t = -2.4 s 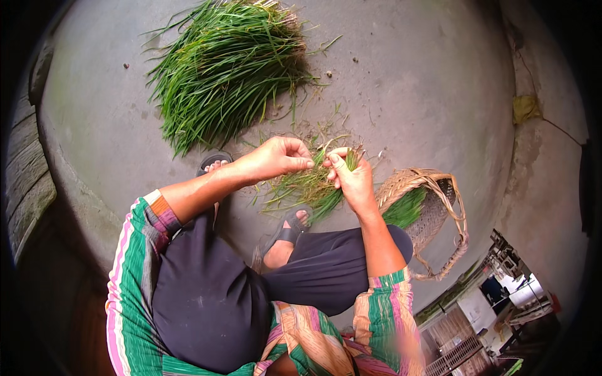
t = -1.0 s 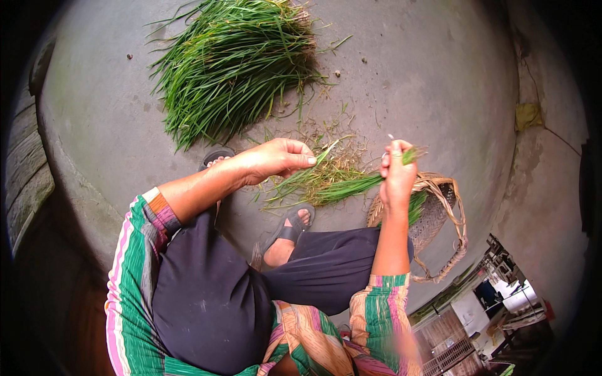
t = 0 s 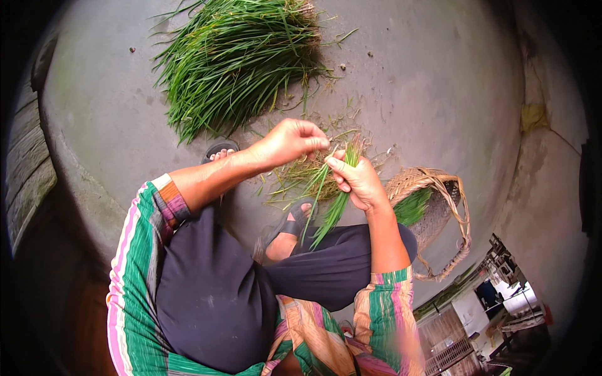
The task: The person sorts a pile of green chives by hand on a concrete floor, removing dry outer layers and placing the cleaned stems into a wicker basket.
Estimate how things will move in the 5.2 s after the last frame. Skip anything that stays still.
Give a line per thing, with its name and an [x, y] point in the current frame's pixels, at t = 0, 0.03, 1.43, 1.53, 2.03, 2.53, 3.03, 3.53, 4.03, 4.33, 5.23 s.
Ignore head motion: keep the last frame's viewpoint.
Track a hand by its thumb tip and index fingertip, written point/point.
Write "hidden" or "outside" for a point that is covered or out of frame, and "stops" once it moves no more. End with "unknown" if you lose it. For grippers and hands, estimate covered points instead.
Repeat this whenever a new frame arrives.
bunch of cleaned green chives: [343, 186] [343, 189] [365, 166] [369, 168] [343, 177] [336, 181] [334, 174] [328, 175] [357, 173] [359, 175] [342, 165]
single chive stalk: hidden hidden hidden hidden hidden [298, 121] [316, 142] [318, 162] [346, 143] [335, 138] hidden
left hand: [325, 138]/[323, 142] [321, 131]/[319, 136] [290, 140]/[286, 150] [284, 147]/[270, 149] [287, 84]/[287, 81] [289, 149]/[288, 144] [302, 180]/[303, 167] [307, 196]/[305, 183] [262, 97]/[266, 101] [268, 103]/[272, 105] [279, 95]/[277, 87]
right hand: [332, 158]/[333, 158] [334, 156]/[335, 156] [372, 141]/[373, 139] [381, 139]/[379, 138] [348, 147]/[337, 149] [344, 145]/[335, 150] [337, 140]/[330, 135] [324, 146]/[322, 142] [386, 133]/[381, 126] [392, 136]/[389, 129] [347, 143]/[335, 144]

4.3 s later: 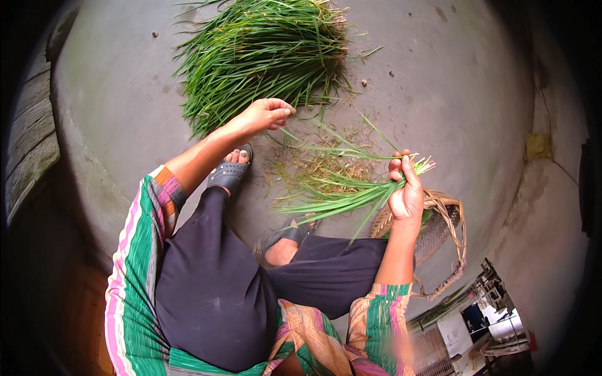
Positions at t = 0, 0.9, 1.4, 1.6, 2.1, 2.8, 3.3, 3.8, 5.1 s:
bunch of cleaned green chives: [372, 193] [359, 182] [338, 192] [332, 192] [343, 190] [347, 184] [349, 187] [349, 186] [346, 191]
small bundle of untrimmed chives: hidden [304, 96] [309, 112] [303, 109] [300, 105] stops
single chive stalk: hidden hidden hidden hidden hidden [333, 156] [335, 163] [334, 160] [349, 158]
left hand: [292, 110]/[294, 113] [302, 103]/[300, 95] [319, 99]/[315, 97] [319, 99]/[318, 94] [318, 93]/[312, 92] [330, 149]/[327, 154] [328, 141]/[329, 130] [334, 130]/[329, 134] [347, 162]/[341, 164]
right hand: [407, 159]/[405, 151] [367, 161]/[354, 161] [338, 169]/[327, 172] [331, 169]/[320, 172] [345, 162]/[334, 167] [335, 160]/[338, 159] [338, 166]/[339, 163] [337, 170]/[339, 169] [355, 156]/[346, 147]

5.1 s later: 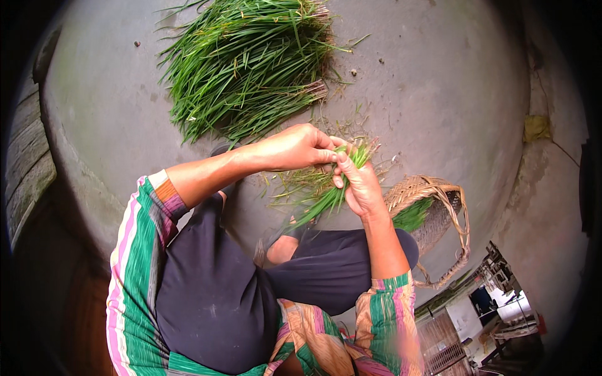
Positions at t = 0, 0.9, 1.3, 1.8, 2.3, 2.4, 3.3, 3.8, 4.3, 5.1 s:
bunch of cleaned green chives: [339, 186] [362, 187] [359, 182] [357, 179] [355, 186] [350, 185] [353, 177] [328, 196] [356, 190] [359, 180]
single chive stalk: [339, 151] [359, 132] hidden hidden hidden hidden hidden hidden hidden hidden
single chive stalk: hidden hidden hidden hidden hidden hidden [309, 135] [325, 145] [340, 139] [338, 142]
left hand: [337, 156]/[332, 158] [314, 120]/[326, 106] [332, 172]/[332, 171] [292, 138]/[294, 135] [288, 101]/[289, 97] [296, 99]/[298, 95] [310, 107]/[309, 111] [318, 129]/[320, 131] [285, 104]/[284, 105] [317, 118]/[316, 123]
right hand: [344, 149]/[335, 140] [387, 159]/[373, 166] [374, 151]/[360, 155] [406, 143]/[401, 146] [376, 148]/[368, 154] [356, 152]/[350, 158] [346, 150]/[342, 151] [320, 165]/[321, 161] [357, 154]/[354, 156] [353, 156]/[351, 158]

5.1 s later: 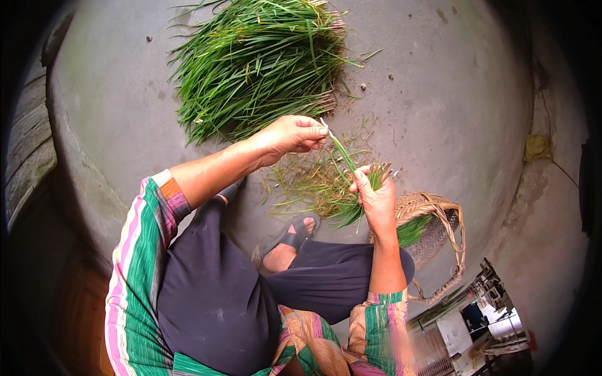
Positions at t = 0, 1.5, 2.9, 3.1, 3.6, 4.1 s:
single chive stalk: [345, 156] [362, 148] [350, 163] [349, 162] [342, 164] [339, 159]
left hand: [326, 131]/[324, 135] [278, 173]/[278, 156] [287, 136]/[291, 139] [281, 140]/[285, 142] [293, 185]/[298, 181] [290, 166]/[288, 172]
right hand: [358, 171]/[356, 173] [373, 167]/[370, 169] [392, 157]/[385, 152] stops

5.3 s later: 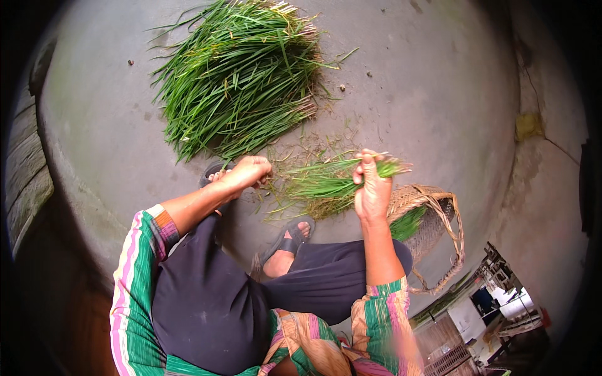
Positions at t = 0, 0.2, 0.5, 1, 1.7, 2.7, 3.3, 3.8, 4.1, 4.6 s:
bunch of cleaned green chives: [353, 179] [349, 182] [338, 188] [333, 197] [323, 189] [328, 195] [324, 199] stops
single chive stalk: hidden hidden hidden hidden [284, 190] [258, 175] [264, 128] [282, 147] [276, 145] [292, 150]
left hand: [271, 169]/[270, 176] [267, 186]/[257, 186] [281, 119]/[279, 115] [260, 129]/[257, 124] [289, 179]/[286, 184] [271, 162]/[279, 166] [271, 146]/[278, 150] [298, 166]/[299, 160] [291, 165]/[287, 169] [306, 169]/[308, 163]
right hand: [370, 157]/[368, 152] [370, 156]/[364, 152] [349, 160]/[339, 159] [334, 166]/[329, 168] [307, 176]/[307, 160] [317, 167]/[317, 167] [330, 159]/[322, 158] [308, 170]/[304, 170] [329, 159]/[322, 158] [315, 167]/[314, 164]

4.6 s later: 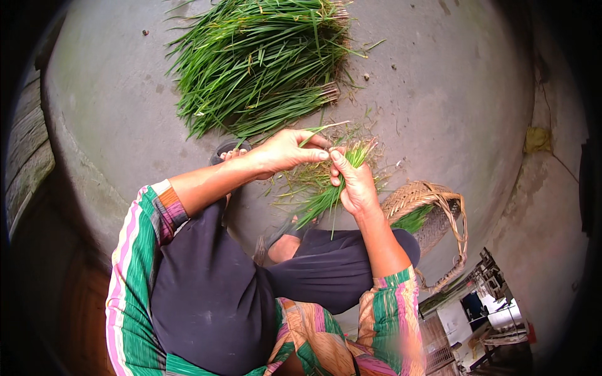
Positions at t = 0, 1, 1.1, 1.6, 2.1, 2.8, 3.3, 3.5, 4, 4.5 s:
bunch of cleaned green chives: [339, 184] [339, 181] [336, 182] [359, 170] [364, 169] [356, 177] [395, 151] [343, 168] [352, 167] [351, 171]
single chive stalk: [313, 133] [305, 127] [312, 134] [299, 128] [302, 128] [310, 132] [305, 130] [315, 134] [308, 134] [339, 139]
left hand: [327, 155]/[327, 148] [318, 149]/[319, 142] [325, 157]/[325, 153] [314, 151]/[311, 153] [313, 154]/[311, 155] [313, 161]/[313, 160] [307, 157]/[303, 156] [308, 163]/[306, 161] [311, 154]/[313, 163] [306, 182]/[303, 185]
right hand: [335, 153]/[333, 150] [344, 148]/[341, 144] [341, 148]/[338, 146] [397, 135]/[389, 138] [370, 136]/[370, 134] [357, 140]/[357, 142] [375, 143]/[376, 136] [327, 168]/[324, 153] [357, 140]/[346, 141] [376, 135]/[363, 133]

